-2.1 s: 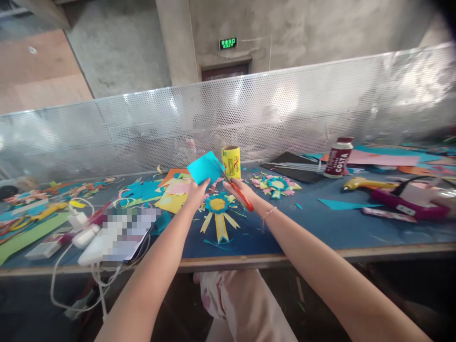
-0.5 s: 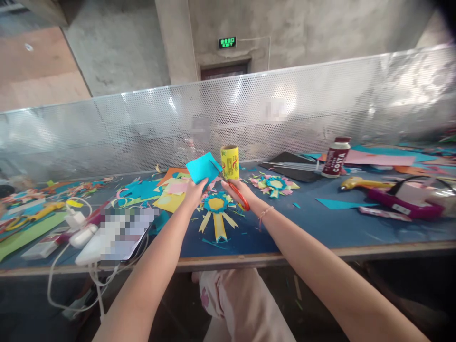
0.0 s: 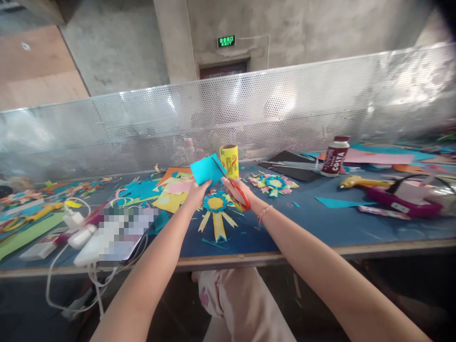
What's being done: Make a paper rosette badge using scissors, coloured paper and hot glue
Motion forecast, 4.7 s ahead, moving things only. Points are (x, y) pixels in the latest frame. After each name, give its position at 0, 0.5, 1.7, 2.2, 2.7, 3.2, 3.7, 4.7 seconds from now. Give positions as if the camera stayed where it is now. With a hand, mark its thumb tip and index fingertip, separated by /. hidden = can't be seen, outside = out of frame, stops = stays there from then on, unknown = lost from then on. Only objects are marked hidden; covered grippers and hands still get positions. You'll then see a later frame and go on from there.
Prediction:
blue paper sheet: (207, 170) (209, 172) (210, 174) (197, 174) (179, 191) stops
red and yellow scissors: (234, 187) (235, 187) (236, 187) (243, 182) (244, 189) (241, 187) (246, 196) (255, 194)
small blue paper strip: hidden hidden (224, 168) (207, 180) (211, 179) (204, 178) (203, 179) (215, 181)
left hand: (214, 180)/(210, 181) (218, 183)/(213, 183) (218, 186)/(215, 183) (204, 182)/(202, 179) (212, 184)/(210, 176) (210, 176)/(216, 182) (209, 175)/(210, 179) (216, 182)/(214, 181)

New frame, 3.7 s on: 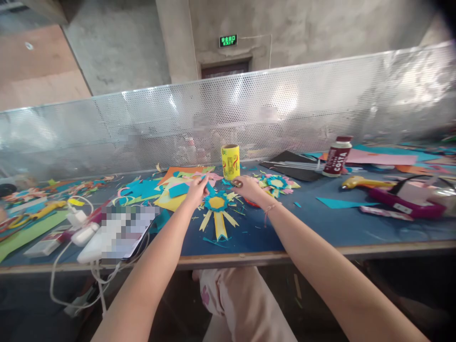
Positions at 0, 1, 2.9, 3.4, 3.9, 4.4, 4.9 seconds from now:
small blue paper strip: (204, 179) (217, 181) (222, 182) (222, 183) (226, 190) stops
yellow hot glue gun: (361, 183) (361, 183) (359, 175) (451, 92) (370, 114) (269, 142) (254, 153)
left hand: (210, 175)/(211, 179) (217, 182)/(216, 180) (227, 184)/(222, 186) (226, 185)/(221, 185) (229, 194)/(225, 195) stops
right hand: (234, 189)/(232, 182) (220, 186)/(218, 183) (357, 153)/(364, 166) outside unknown

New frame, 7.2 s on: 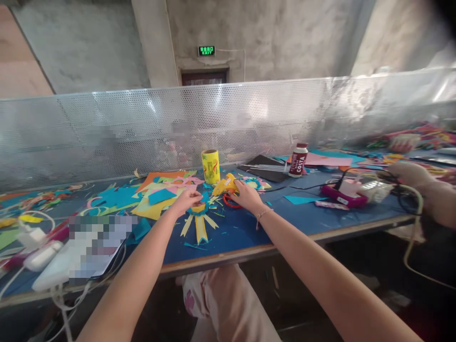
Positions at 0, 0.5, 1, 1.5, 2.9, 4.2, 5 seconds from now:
small blue paper strip: (203, 196) (203, 196) (203, 195) (203, 196) (203, 185) stops
yellow hot glue gun: (225, 185) (224, 185) (224, 184) (228, 181) (279, 186) stops
right hand: (229, 191)/(232, 183) (228, 190)/(231, 183) (229, 190)/(231, 183) (230, 189)/(236, 180) (205, 191)/(207, 181) stops

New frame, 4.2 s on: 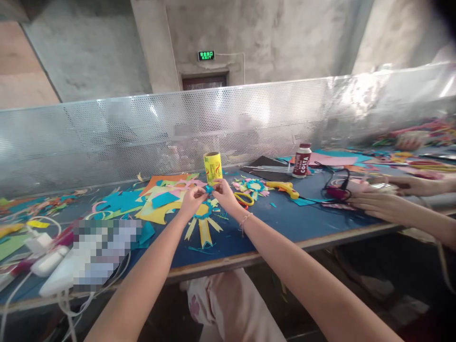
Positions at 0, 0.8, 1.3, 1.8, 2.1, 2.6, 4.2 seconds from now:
small blue paper strip: (208, 190) (209, 190) (208, 194) (208, 196) (209, 198) (211, 201) (203, 189)
yellow hot glue gun: (284, 188) (284, 188) (282, 185) (298, 164) (246, 174) (236, 188) (294, 185)
right hand: (213, 193)/(214, 182) (211, 193)/(213, 182) (278, 190)/(291, 187) (290, 170)/(290, 167) (243, 184)/(251, 180) (239, 198)/(244, 192) (296, 185)/(298, 182)

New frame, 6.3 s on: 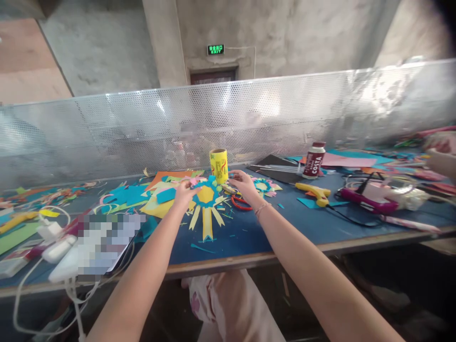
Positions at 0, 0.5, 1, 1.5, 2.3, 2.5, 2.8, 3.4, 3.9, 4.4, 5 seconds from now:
right hand: (229, 180)/(230, 174) (225, 189)/(224, 182) (220, 193)/(219, 187) (220, 188)/(221, 187) (218, 194)/(220, 188) (222, 192)/(224, 186) (225, 187)/(228, 181) (218, 192)/(220, 186) stops

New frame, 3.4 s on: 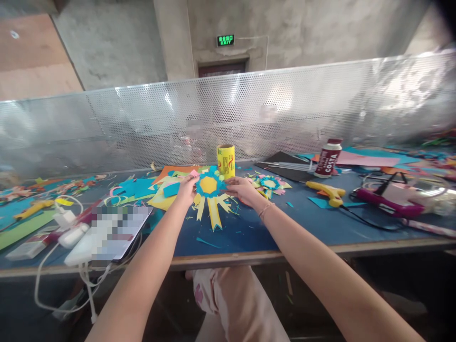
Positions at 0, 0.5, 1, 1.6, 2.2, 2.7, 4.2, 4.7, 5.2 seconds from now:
red and yellow scissors: (263, 192) (263, 192) (263, 192) (263, 192) (263, 192) (263, 192) (263, 192) (263, 192) (244, 196)
blue and yellow paper rosette: (208, 185) (211, 186) (211, 185) (210, 185) (212, 185) (216, 182) (195, 192) (191, 191) (187, 190)
right hand: (225, 188)/(227, 182) (224, 188)/(228, 181) (225, 189)/(228, 180) (226, 189)/(228, 179) (220, 188)/(222, 181) (223, 185)/(226, 178) (202, 201)/(198, 198) (207, 198)/(203, 199) (238, 185)/(236, 186)

